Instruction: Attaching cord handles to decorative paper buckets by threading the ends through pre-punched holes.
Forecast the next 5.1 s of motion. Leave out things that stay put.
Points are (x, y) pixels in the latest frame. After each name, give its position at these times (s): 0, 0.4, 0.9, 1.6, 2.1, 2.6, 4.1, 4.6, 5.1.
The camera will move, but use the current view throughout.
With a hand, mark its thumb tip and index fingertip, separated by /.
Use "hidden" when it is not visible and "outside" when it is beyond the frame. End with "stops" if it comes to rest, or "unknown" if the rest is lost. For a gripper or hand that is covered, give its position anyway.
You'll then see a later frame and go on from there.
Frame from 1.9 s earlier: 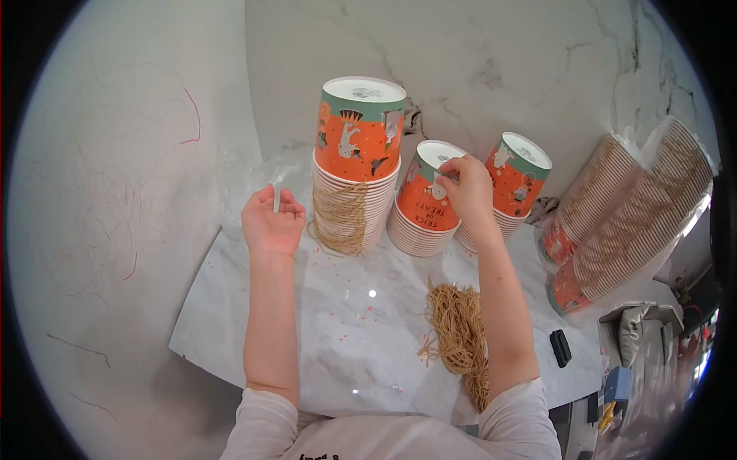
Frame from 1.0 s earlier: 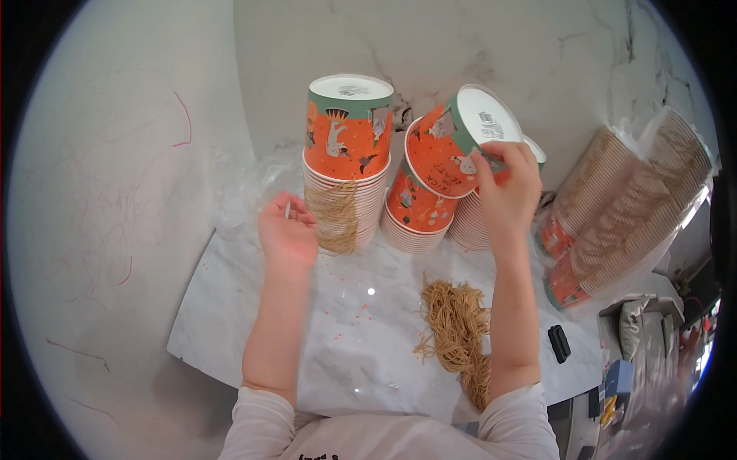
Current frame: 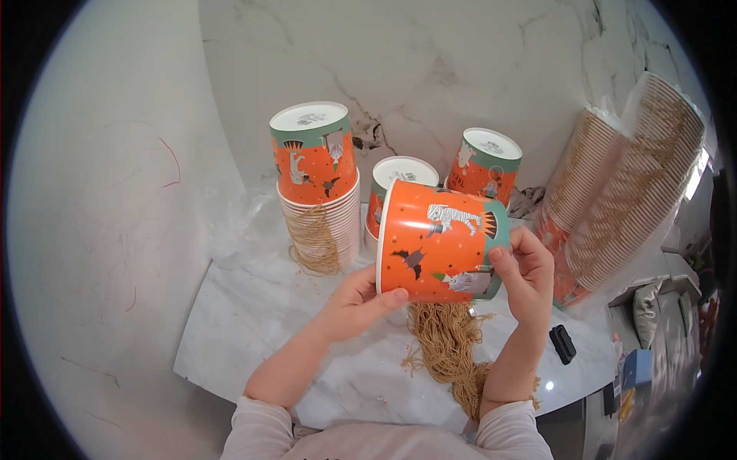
orange and green paper bucket: (442, 242) (416, 254) (427, 260) (434, 266) (430, 268) (393, 276) (373, 279) stops
tan cord handle: hidden hidden hidden hidden hidden hidden hidden (424, 313) (382, 280)
left hand: (400, 293)/(415, 272) (375, 261)/(387, 237) (396, 299)/(404, 259) (401, 313)/(414, 275) (386, 286)/(394, 252) (370, 299)/(379, 284) (393, 329)/(393, 305) (415, 319)/(412, 312) (338, 249)/(338, 248)
right hand: (495, 245)/(504, 260) (461, 296)/(476, 286) (468, 275)/(479, 274) (484, 260)/(495, 271) (477, 293)/(494, 287) (470, 296)/(476, 287) (445, 293)/(450, 288) (432, 317)/(436, 310) (426, 321)/(432, 315)

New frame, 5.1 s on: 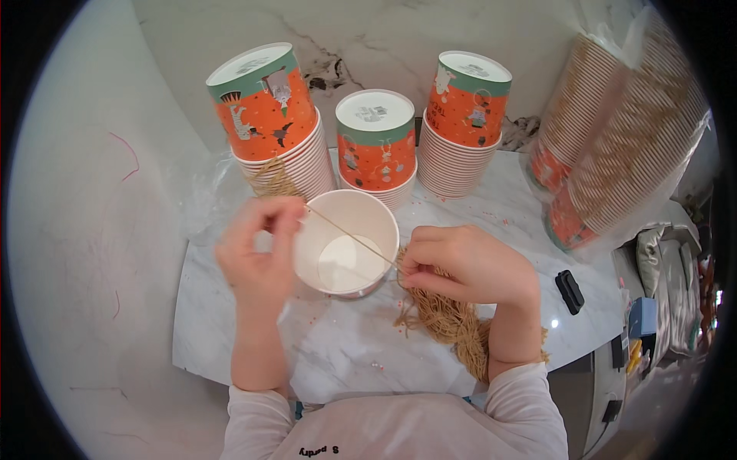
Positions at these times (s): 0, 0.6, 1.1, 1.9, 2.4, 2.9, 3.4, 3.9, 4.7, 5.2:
orange and green paper bucket: (344, 244) (344, 244) (344, 244) (344, 244) (344, 244) (338, 241) (381, 244) (375, 242) (374, 243) (374, 254)
tan cord handle: (351, 237) (427, 192) (388, 255) (383, 252) (386, 256) (406, 241) (397, 243) (395, 244) (393, 246) (388, 244)
left hand: (292, 208)/(292, 206) (336, 239)/(337, 234) (373, 260)/(374, 252) (368, 259)/(371, 257) (374, 267)/(375, 259) (372, 291)/(376, 264) (374, 265)/(374, 231) (376, 268)/(376, 232) (376, 270)/(376, 233) (381, 272)/(385, 236)
right hand: (412, 281)/(418, 273) (520, 146)/(527, 141) (393, 269)/(400, 225) (398, 255)/(399, 245) (401, 258)/(402, 248) (418, 242)/(421, 234) (411, 250)/(413, 239) (413, 248)/(413, 240) (410, 252)/(408, 244) (405, 254)/(403, 244)

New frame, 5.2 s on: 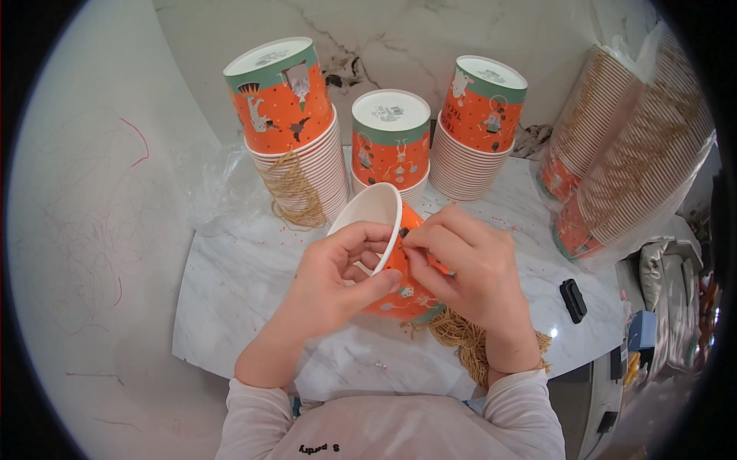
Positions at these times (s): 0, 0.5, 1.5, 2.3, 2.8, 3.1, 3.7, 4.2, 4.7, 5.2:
orange and green paper bucket: (389, 253) (389, 258) (395, 298) (418, 327) (416, 338) (409, 338) (383, 344) (373, 332) (375, 346) (375, 346)
tan cord handle: (404, 244) (406, 238) (393, 244) (392, 258) (383, 279) (374, 280) (358, 284) (348, 268) (344, 271) (351, 267)
left hand: (395, 272)/(400, 236) (390, 247)/(401, 232) (381, 255)/(377, 245) (377, 251)/(380, 240) (376, 284)/(386, 268) (356, 283)/(364, 263) (348, 287)/(342, 280) (335, 283)/(330, 278) (322, 277)/(313, 277) (339, 282)/(333, 279)
right hand: (420, 255)/(419, 245) (423, 247)/(425, 237) (419, 251)/(411, 241) (403, 266)/(400, 256) (401, 286)/(397, 276) (393, 286)/(390, 280) (373, 286)/(373, 283) (371, 274)/(370, 272) (363, 273)/(363, 271) (370, 256)/(362, 248)

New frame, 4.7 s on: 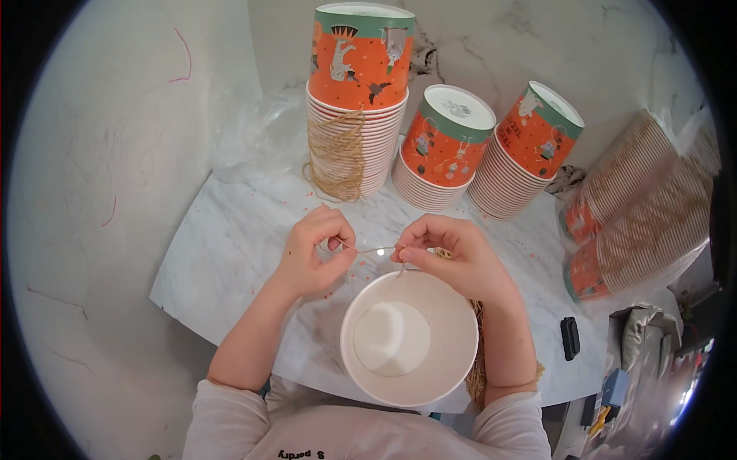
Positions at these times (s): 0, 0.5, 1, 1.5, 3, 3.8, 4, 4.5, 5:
tan cord handle: (379, 250) (390, 246) (405, 240) (403, 236) (410, 227) (405, 241) (404, 249) (390, 255) (395, 251)
left hand: (349, 251)/(341, 248) (372, 260)/(368, 254) (397, 245)/(391, 236) (397, 239)/(393, 228) (386, 235)/(386, 225) (394, 246)/(399, 237) (399, 244)/(404, 243) (387, 245)/(390, 245) (389, 247)/(391, 243)
right hand: (404, 256)/(403, 253) (412, 240)/(405, 230) (419, 243)/(415, 233) (417, 245)/(413, 228) (431, 227)/(433, 219) (423, 253)/(422, 243) (421, 258)/(414, 249) (392, 271)/(403, 253) (402, 267)/(405, 255)

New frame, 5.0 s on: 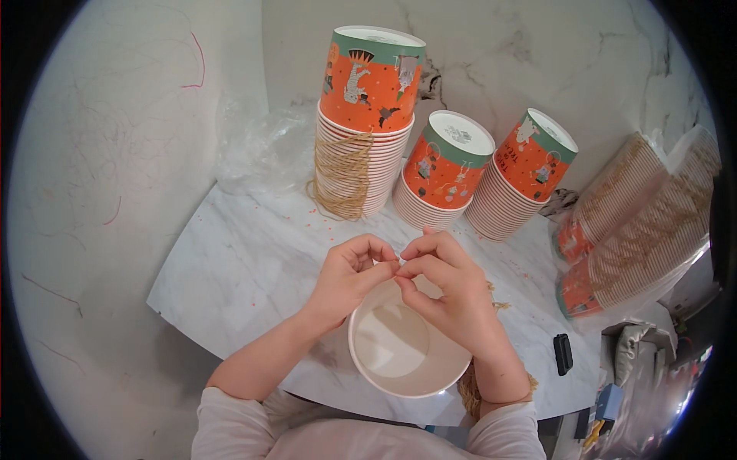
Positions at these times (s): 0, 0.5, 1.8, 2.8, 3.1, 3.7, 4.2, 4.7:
right hand: (405, 283)/(408, 272) (407, 279)/(409, 266) (404, 271)/(406, 258) (404, 267)/(400, 258) (409, 269)/(407, 255) (418, 261)/(418, 253) (422, 259)/(422, 253) (429, 260)/(431, 254)

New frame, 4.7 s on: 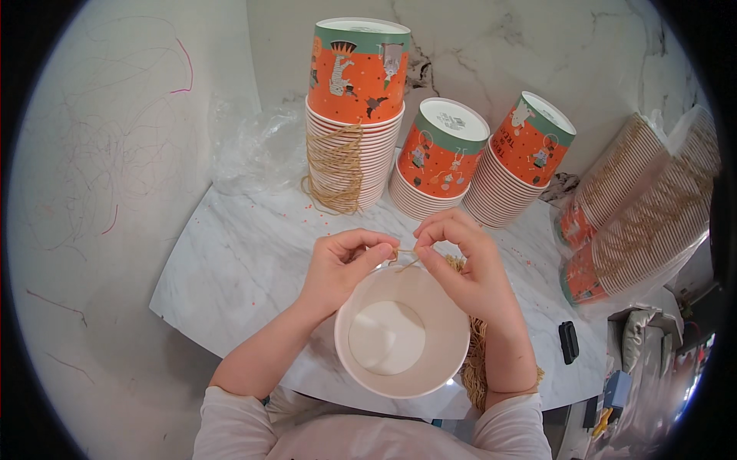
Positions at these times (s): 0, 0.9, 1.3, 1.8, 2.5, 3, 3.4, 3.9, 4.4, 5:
tan cord handle: (402, 251) (398, 250) (401, 251) (401, 249) (401, 248) (396, 250) (394, 255) (397, 257) (394, 257) (387, 256)
left hand: (389, 250)/(393, 247) (380, 242)/(385, 246) (384, 249)/(385, 251) (387, 250)/(388, 250) (387, 254)/(388, 248) (382, 246)/(381, 246) (379, 243)/(377, 245) (389, 255)/(387, 248) (384, 256)/(386, 245) (370, 248)/(358, 221)
right hand: (425, 251)/(427, 245) (423, 250)/(425, 245) (425, 248)/(427, 243) (423, 248)/(426, 242) (425, 246)/(429, 240) (420, 255)/(424, 250) (419, 262)/(422, 258) (405, 264)/(404, 247) (403, 264)/(400, 254) (407, 262)/(409, 257)

